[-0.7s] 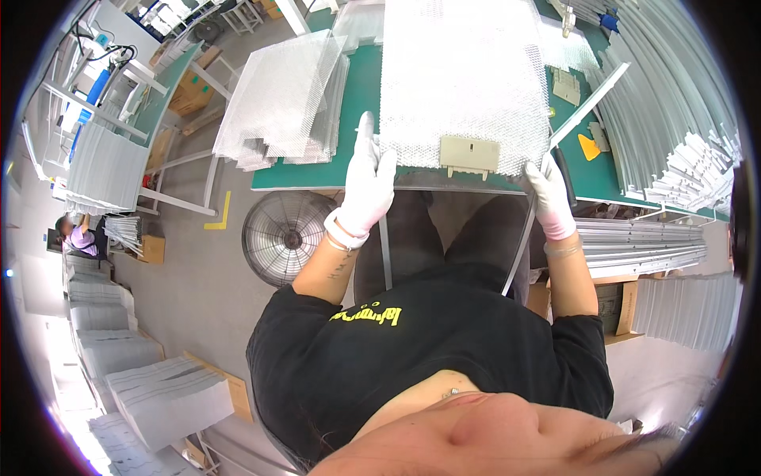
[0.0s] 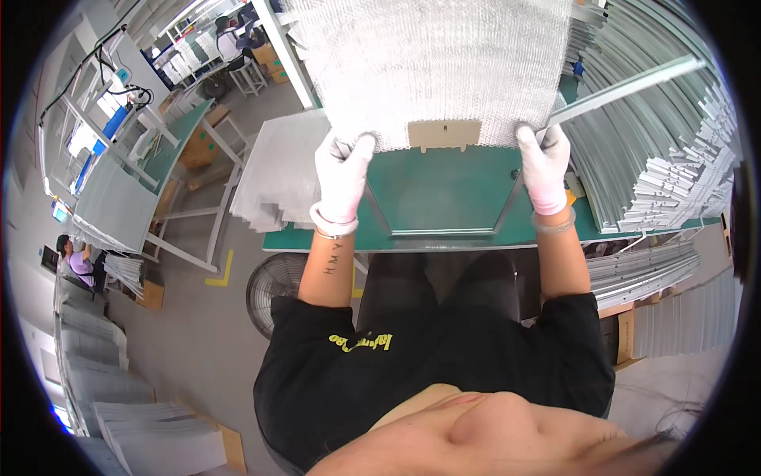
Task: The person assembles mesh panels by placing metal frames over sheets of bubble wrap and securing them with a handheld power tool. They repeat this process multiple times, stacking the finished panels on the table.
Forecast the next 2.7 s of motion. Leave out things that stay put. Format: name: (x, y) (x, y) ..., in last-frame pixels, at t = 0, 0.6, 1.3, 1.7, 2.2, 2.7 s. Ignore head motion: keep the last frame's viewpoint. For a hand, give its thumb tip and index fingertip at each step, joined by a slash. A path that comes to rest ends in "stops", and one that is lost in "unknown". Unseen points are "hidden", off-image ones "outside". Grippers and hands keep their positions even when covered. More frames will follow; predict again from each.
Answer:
silver mesh sheet with beige latch: (438, 59) (439, 84) (442, 171) (444, 167) (454, 281) (454, 270)
bent aluminum frame: (514, 193) (522, 140) (525, 159) (511, 172) (516, 236) (521, 230)
left hand: (365, 139)/(364, 130) (394, 180)/(392, 170) (392, 180)/(386, 167) (367, 145)/(367, 128) (412, 275)/(437, 258) (411, 241)/(427, 240)
right hand: (517, 123)/(523, 133) (498, 174)/(495, 159) (503, 174)/(503, 158) (530, 129)/(525, 118) (543, 288)/(552, 290) (548, 284)/(551, 273)

